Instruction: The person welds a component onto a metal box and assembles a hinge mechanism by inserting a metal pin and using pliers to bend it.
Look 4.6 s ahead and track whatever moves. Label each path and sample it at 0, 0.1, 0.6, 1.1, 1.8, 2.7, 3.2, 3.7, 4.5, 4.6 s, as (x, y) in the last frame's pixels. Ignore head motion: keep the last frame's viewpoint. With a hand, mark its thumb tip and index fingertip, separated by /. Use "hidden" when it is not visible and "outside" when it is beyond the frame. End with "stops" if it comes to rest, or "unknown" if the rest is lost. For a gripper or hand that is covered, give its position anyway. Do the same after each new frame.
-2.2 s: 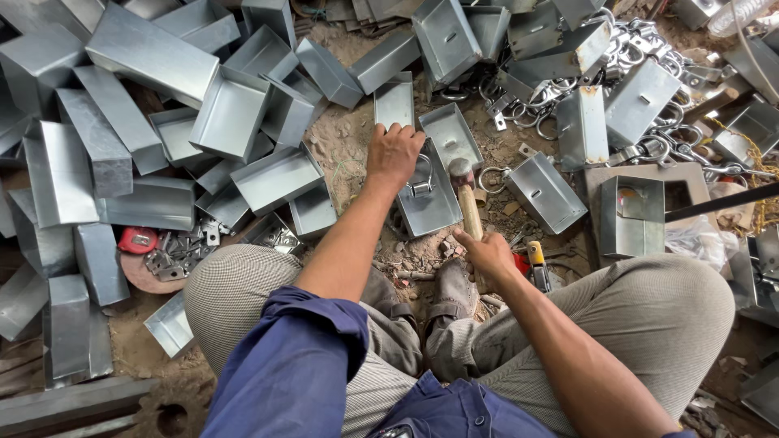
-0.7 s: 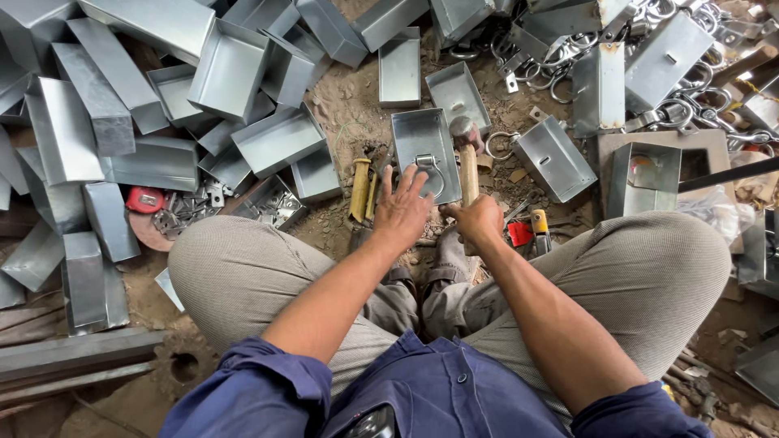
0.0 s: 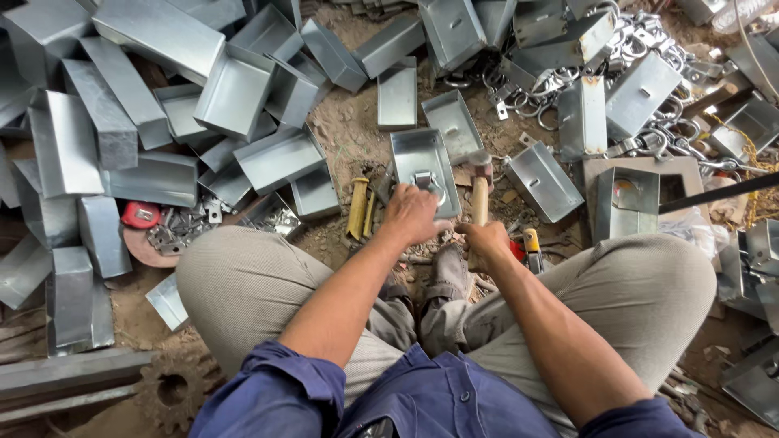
galvanized metal box with ring latch: (425, 173) (427, 173) (434, 179) (431, 181) (429, 155) (387, 147) (394, 162) (395, 157) stops
wooden-handled hammer: (481, 197) (480, 192) (470, 178) (473, 178) (495, 189) (452, 238) stops
yellow and black welding electrode holder: (533, 253) (533, 253) (533, 253) (533, 253) (533, 253) (533, 253) (533, 253) (603, 166) (480, 175) (472, 180)
left hand: (448, 229)/(431, 207) (452, 218)/(446, 194) (425, 154)/(428, 112) (409, 143)/(428, 160) (424, 179)/(415, 160) (373, 118)/(390, 125) (364, 131)/(378, 151) (359, 118)/(383, 158) (359, 118)/(382, 147) (364, 116)/(382, 147)
right hand: (457, 227)/(467, 236) (464, 216)/(466, 223) (449, 216)/(459, 227) (452, 220)/(458, 229) (476, 215)/(479, 229) (734, 199)/(726, 198) (558, 298)/(567, 306) (610, 175)/(620, 179) (456, 211)/(489, 169) (450, 215)/(481, 174)

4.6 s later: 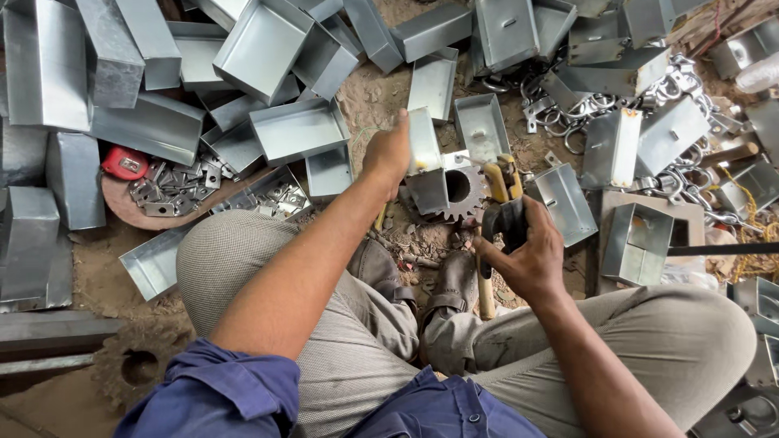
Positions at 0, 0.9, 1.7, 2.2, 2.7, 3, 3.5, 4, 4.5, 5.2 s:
yellow and black welding electrode holder: (508, 207) (486, 205) (493, 205) (492, 207) (490, 207) (488, 210) (495, 213) (491, 215) (530, 200) (534, 214)
left hand: (401, 110)/(408, 145) (399, 111)/(406, 159) (405, 114)/(410, 162) (403, 113)/(407, 159) (403, 117)/(408, 164) (403, 114)/(409, 160) (404, 114)/(412, 155) (409, 111)/(412, 154) (410, 111)/(413, 153) (385, 121)/(399, 146)
right hand: (477, 239)/(517, 203) (466, 240)/(489, 218) (467, 234)/(502, 201) (466, 236)/(496, 209) (466, 238)/(490, 210) (466, 242)/(492, 213) (469, 240)/(500, 214) (468, 242)/(490, 216) (492, 226)/(518, 214) (504, 232)/(529, 224)

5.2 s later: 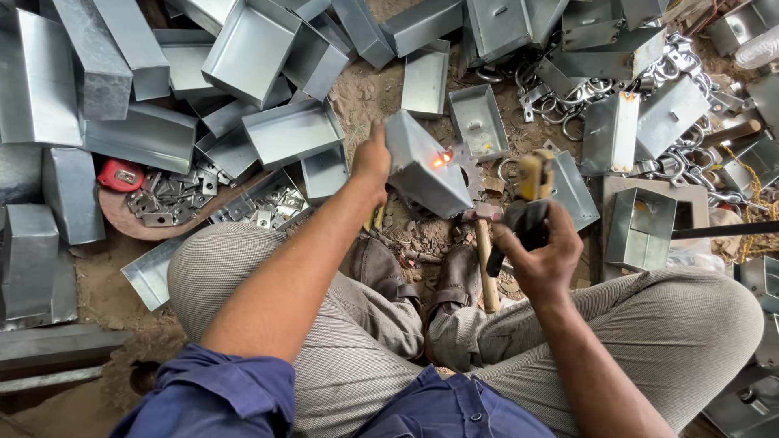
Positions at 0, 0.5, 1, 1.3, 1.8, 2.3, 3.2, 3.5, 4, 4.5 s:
galvanized metal box with ring latch: (425, 164) (424, 165) (420, 164) (424, 164) (424, 166) (425, 165) (424, 166) (427, 166) (440, 152) (439, 160)
yellow and black welding electrode holder: (528, 207) (493, 211) (492, 214) (489, 212) (488, 213) (498, 213) (492, 215) (529, 206) (565, 197) (510, 210)
left hand: (375, 120)/(391, 144) (371, 120)/(390, 139) (370, 118)/(387, 138) (370, 120)/(388, 139) (372, 120)/(389, 142) (370, 121)/(385, 141) (372, 119)/(392, 139) (372, 121)/(398, 140) (400, 120)/(405, 160) (411, 131)/(400, 163)
right hand: (500, 226)/(525, 216) (472, 235)/(498, 201) (469, 237)/(486, 222) (468, 238)/(487, 206) (468, 240)/(492, 208) (473, 239)/(501, 205) (469, 239)/(488, 218) (498, 221)/(521, 200) (529, 215)/(554, 203) (487, 229)/(515, 203)

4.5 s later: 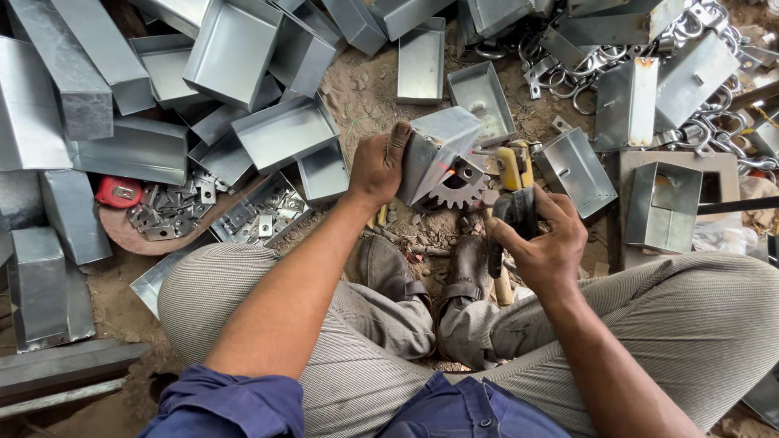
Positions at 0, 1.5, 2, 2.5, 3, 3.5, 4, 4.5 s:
galvanized metal box with ring latch: (437, 153) (437, 156) (427, 152) (403, 179) stops
yellow and black welding electrode holder: (515, 198) (538, 190) (541, 187) (462, 191) (438, 195) (435, 196) (434, 196) (447, 192)
left hand: (404, 127)/(398, 159) (401, 131)/(397, 164) (355, 119)/(380, 137) (358, 177)/(372, 188) (354, 192)/(372, 199) (365, 187)/(379, 197) (366, 186)/(378, 190) (366, 185)/(377, 189)
right hand: (492, 221)/(520, 190) (513, 210)/(529, 195) (520, 200)/(530, 193) (443, 204)/(450, 203) (418, 216)/(447, 197) (413, 218)/(439, 201) (412, 220)/(437, 203) (426, 213)/(446, 198)

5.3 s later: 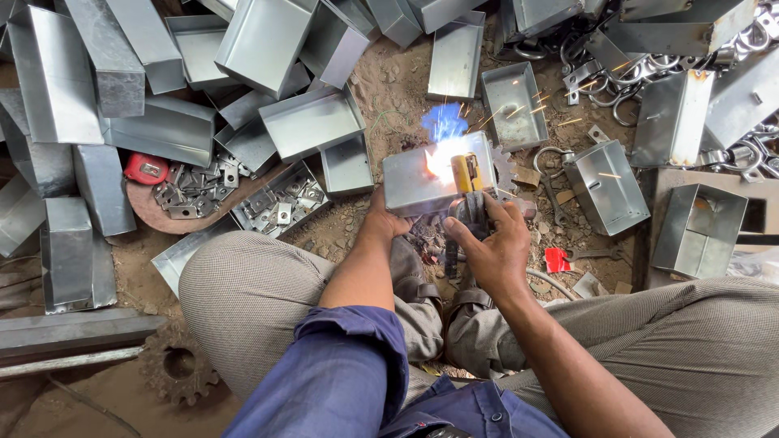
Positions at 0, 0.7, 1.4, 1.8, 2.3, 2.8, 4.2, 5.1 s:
galvanized metal box with ring latch: (436, 175) (438, 177) (465, 155) (470, 159) (478, 155) stops
yellow and black welding electrode holder: (469, 202) (522, 186) (565, 187) (533, 182) (523, 181) (522, 184) (549, 173) (557, 202)
left hand: (392, 177)/(406, 182) (384, 180)/(402, 185) (402, 133)/(424, 142) (411, 133)/(417, 139) (377, 125)/(387, 136) (363, 123)/(378, 120) (332, 68)/(353, 73) (283, 203)/(279, 208)
right hand: (447, 223)/(472, 205) (498, 200)/(521, 186) (540, 199)/(562, 196) (507, 198)/(535, 182) (499, 197)/(527, 180) (498, 198)/(526, 182) (519, 187)/(547, 177) (585, 183)/(556, 190)

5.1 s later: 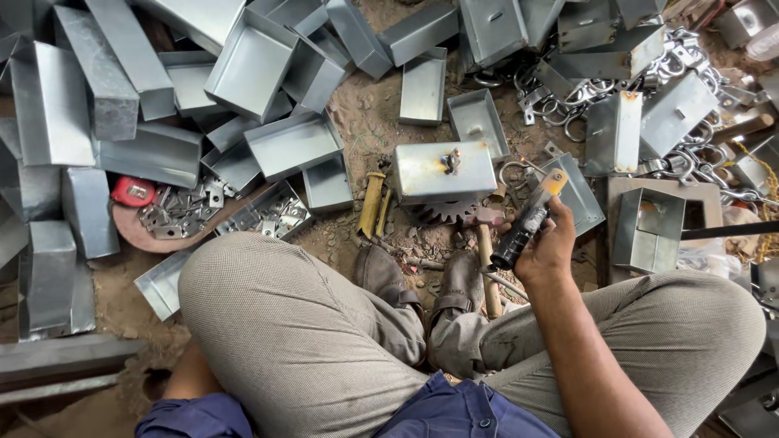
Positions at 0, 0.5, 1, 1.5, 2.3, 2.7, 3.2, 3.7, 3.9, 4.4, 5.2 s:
yellow and black welding electrode holder: (532, 217) (525, 221) (517, 218) (528, 217) (596, 211) (624, 188) (597, 183) (575, 179) (568, 176) (570, 182) (537, 173)
small metal hinge tab with hole: hidden hidden hidden hidden (186, 127) (445, 200) (443, 200) (447, 198) (449, 197) (442, 190) (447, 196)
left hand: (266, 227)/(262, 232) (273, 232)/(270, 236) (279, 231)/(275, 234) (267, 219)/(264, 221) (156, 93)/(168, 93) (445, 197)/(446, 188) (443, 211)/(436, 201) (452, 211)/(442, 206) (459, 216)/(445, 207) (449, 203)/(436, 202) (445, 208)/(445, 208)
right hand: (557, 199)/(531, 205) (547, 199)/(528, 211) (526, 199)/(519, 204) (541, 204)/(530, 210) (592, 205)/(581, 202) (637, 199)/(611, 209) (597, 203)/(580, 205) (576, 203)/(561, 206) (572, 200)/(557, 204) (578, 203)/(559, 208) (525, 215)/(520, 220)

